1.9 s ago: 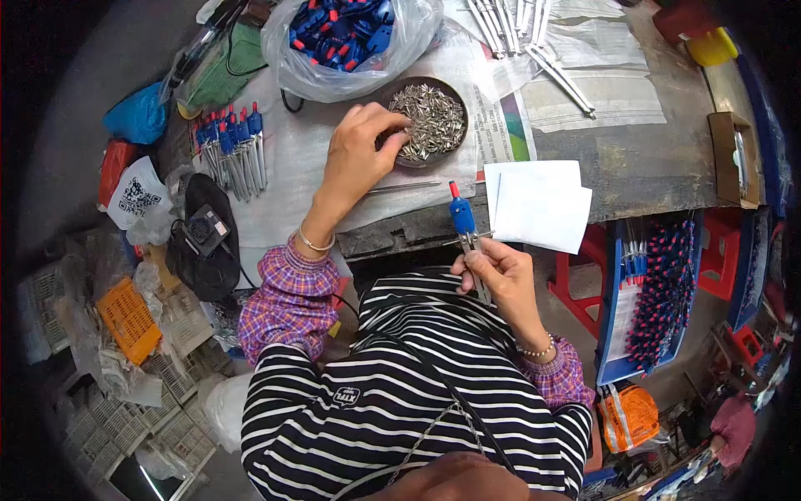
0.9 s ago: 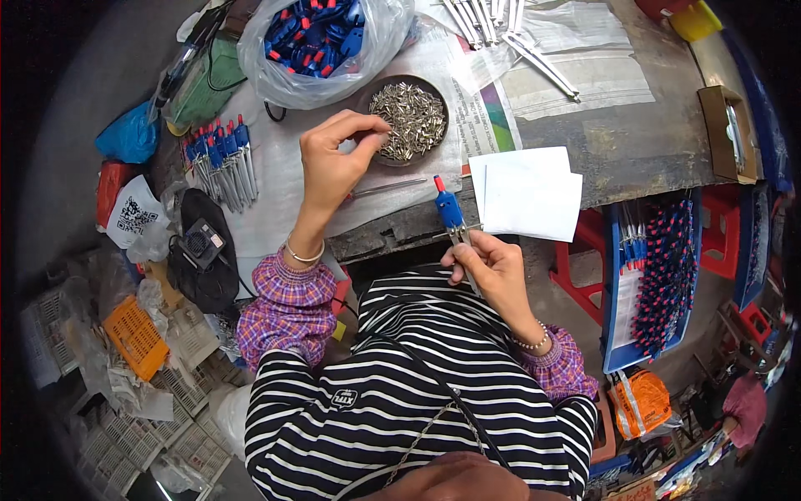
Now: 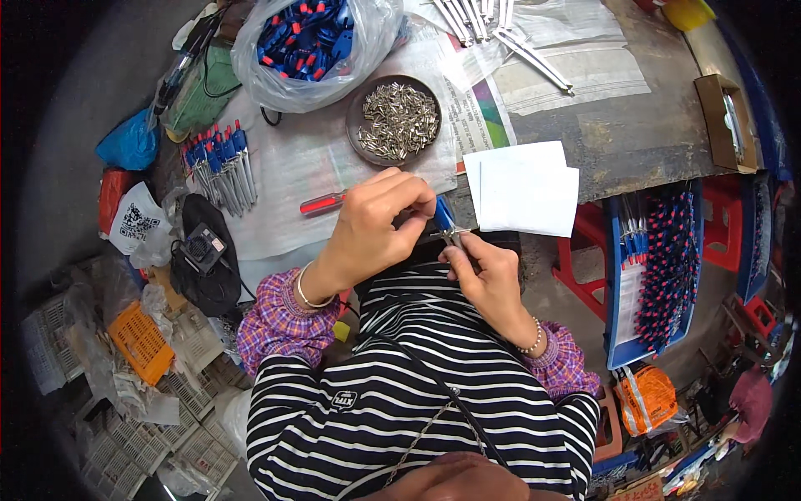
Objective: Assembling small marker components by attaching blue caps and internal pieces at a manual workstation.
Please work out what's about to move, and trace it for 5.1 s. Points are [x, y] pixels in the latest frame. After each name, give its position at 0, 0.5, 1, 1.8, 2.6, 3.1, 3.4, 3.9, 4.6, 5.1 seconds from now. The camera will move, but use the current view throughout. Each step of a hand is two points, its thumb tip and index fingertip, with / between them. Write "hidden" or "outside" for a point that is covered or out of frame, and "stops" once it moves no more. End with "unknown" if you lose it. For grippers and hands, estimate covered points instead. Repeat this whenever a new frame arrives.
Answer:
metal drawing compass with blue and red cap: [451, 233] [450, 235] [450, 246] [553, 237] [571, 227] [571, 244] [498, 230] [487, 223] stops
red-handled screwdriver: [342, 199] [342, 199] [342, 199] [342, 199] [342, 199] [342, 199] [354, 190] [428, 196] [443, 202] [467, 203]
left hand: [418, 215]/[423, 209] [423, 216]/[434, 211] [431, 236]/[444, 206] [472, 208]/[488, 171] [479, 171]/[487, 154] [393, 192]/[403, 174] [329, 204]/[341, 179] [464, 214]/[470, 203] [478, 214]/[482, 207] [490, 211]/[508, 202]
right hand: [453, 250]/[449, 248] [450, 254]/[456, 231] [450, 268]/[453, 242] [545, 252]/[531, 250] [566, 237]/[560, 230] [563, 254]/[553, 247] [498, 241]/[487, 247] [487, 233]/[476, 240] stops

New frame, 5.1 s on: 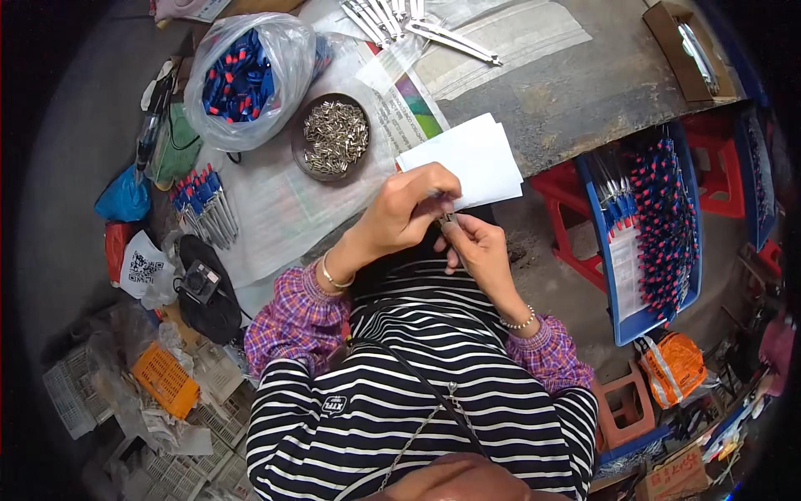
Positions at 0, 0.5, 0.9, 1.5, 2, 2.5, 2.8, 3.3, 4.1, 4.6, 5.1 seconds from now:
metal drawing compass with blue and red cap: [448, 218] [451, 220] [421, 232] [347, 238] [212, 206] hidden hidden hidden hidden hidden hidden
red-handled screwdriver: [419, 200] [336, 211] [317, 206] [325, 220] stops
metal compass legs: [453, 41] [453, 41] [453, 41] [453, 41] [453, 41] [452, 44] [473, 62] [422, 214] [420, 219] stops
left hand: [436, 203]/[449, 191] [333, 210]/[336, 198] [302, 217]/[306, 196] [331, 236]/[333, 209] [208, 194]/[198, 175] [208, 185]/[201, 168] [268, 179]/[266, 159] [415, 220]/[418, 190] [417, 227]/[415, 199] [412, 226]/[408, 205] [413, 218]/[412, 211]
right hand: [446, 227]/[437, 235] [450, 231]/[438, 234] [423, 247]/[412, 241] [383, 261]/[374, 251] [453, 131]/[444, 108] [465, 52]/[470, 39] [474, 74]/[484, 69] [421, 229]/[421, 217] [420, 244]/[413, 223] [415, 248]/[408, 230] [420, 248]/[409, 233]

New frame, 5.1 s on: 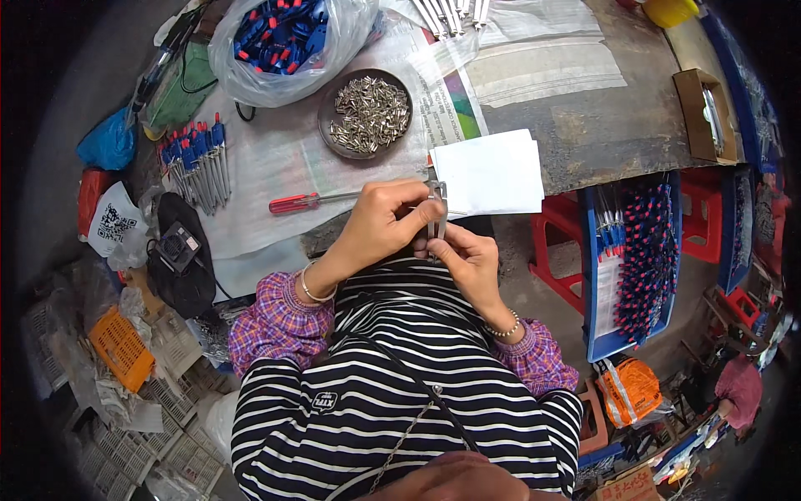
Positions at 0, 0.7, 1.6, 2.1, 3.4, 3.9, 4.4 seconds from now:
metal compass legs: [437, 219] [433, 222] [439, 245] [459, 249] [440, 235] [432, 237] [428, 233]
left hand: [434, 213]/[432, 206] [435, 218]/[430, 211] [428, 242]/[434, 231] [427, 255]/[435, 244] [425, 230]/[430, 217] [433, 230]/[432, 220] [430, 227]/[427, 226]
right hand: [432, 243]/[423, 227] [430, 245]/[420, 232] [444, 262]/[433, 243] [464, 225]/[511, 157] [427, 253]/[425, 242] [429, 256]/[419, 249] [430, 254]/[418, 248]

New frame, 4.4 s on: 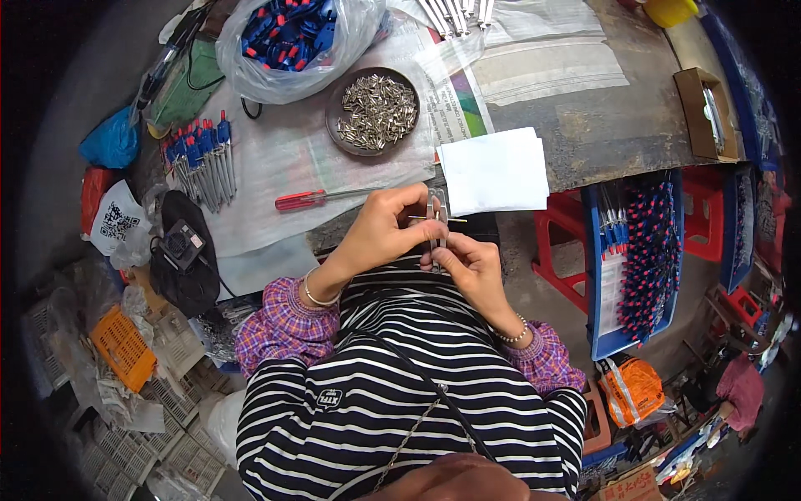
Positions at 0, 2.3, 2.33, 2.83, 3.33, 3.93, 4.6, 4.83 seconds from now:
metal compass legs: [436, 229] [438, 233] [438, 233] [437, 233] [437, 236] [434, 238] [434, 243] [460, 243]
right hand: [436, 250]/[425, 245] [439, 251]/[428, 240] [438, 251]/[428, 240] [436, 251]/[426, 236] [435, 254]/[422, 245] [434, 255]/[423, 255] [436, 260]/[425, 251] [454, 257]/[446, 240]

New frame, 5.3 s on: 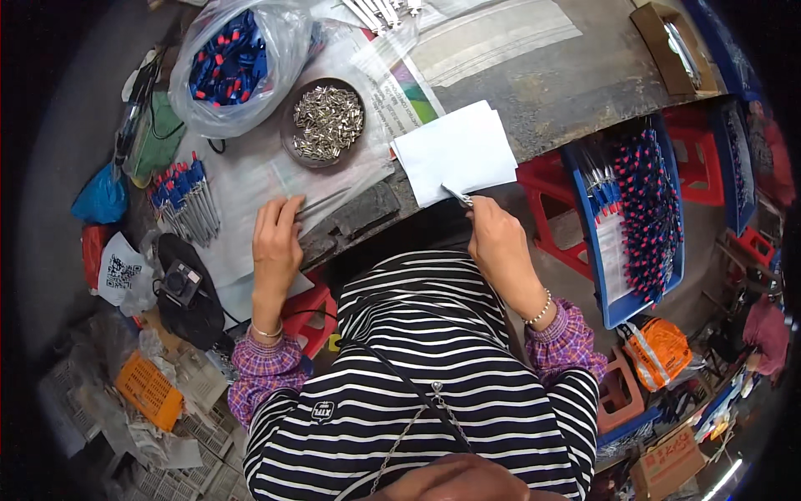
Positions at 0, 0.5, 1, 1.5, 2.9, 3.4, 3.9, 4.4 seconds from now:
red-handled screwdriver: [304, 212] [386, 242] [343, 213] [311, 188] stops
metal compass legs: [466, 200] [458, 202] [477, 218] [448, 223] [411, 187] [409, 234] [404, 239] [421, 245]
blue plastic cap with red tip: hidden hidden hidden hidden [323, 190] [363, 204] [369, 227] [394, 234]
left hand: [293, 225]/[296, 204] [418, 226]/[422, 222] [341, 212]/[355, 199] [258, 146]/[256, 126] [322, 198]/[332, 174] [350, 195]/[363, 191] [363, 241]/[376, 212] [381, 249]/[391, 225]
right hand: [476, 219]/[474, 209] [472, 233]/[473, 224] [474, 230]/[465, 213] [440, 236]/[438, 234] [409, 196]/[401, 202] [411, 239]/[411, 249] [404, 243]/[410, 256] [420, 247]/[426, 260]

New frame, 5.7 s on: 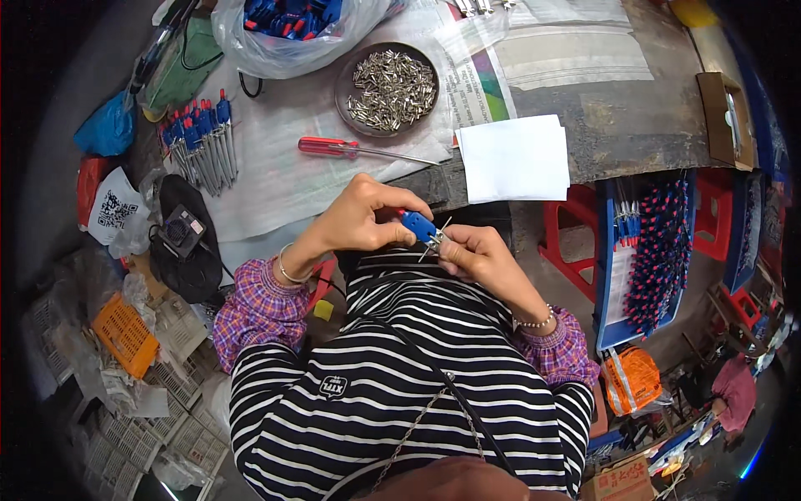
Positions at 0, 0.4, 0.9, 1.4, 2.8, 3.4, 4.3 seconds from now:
metal compass legs: [438, 243] [440, 237] [439, 239] [438, 240] [438, 242] [449, 236] [460, 223]
blue plastic cap with red tip: [418, 225] [418, 221] [417, 225] [414, 226] [415, 228] [423, 216] [442, 193]
left hand: [408, 239]/[423, 218] [409, 234]/[422, 213] [407, 237]/[421, 215] [405, 238]/[418, 215] [407, 239]/[418, 216] [404, 218]/[423, 180] [382, 101]/[386, 89]
right hand: [439, 248]/[442, 264] [440, 243]/[440, 256] [438, 246]/[441, 259] [438, 246]/[443, 257] [437, 247]/[440, 261] [445, 243]/[446, 256] [454, 227]/[448, 234]

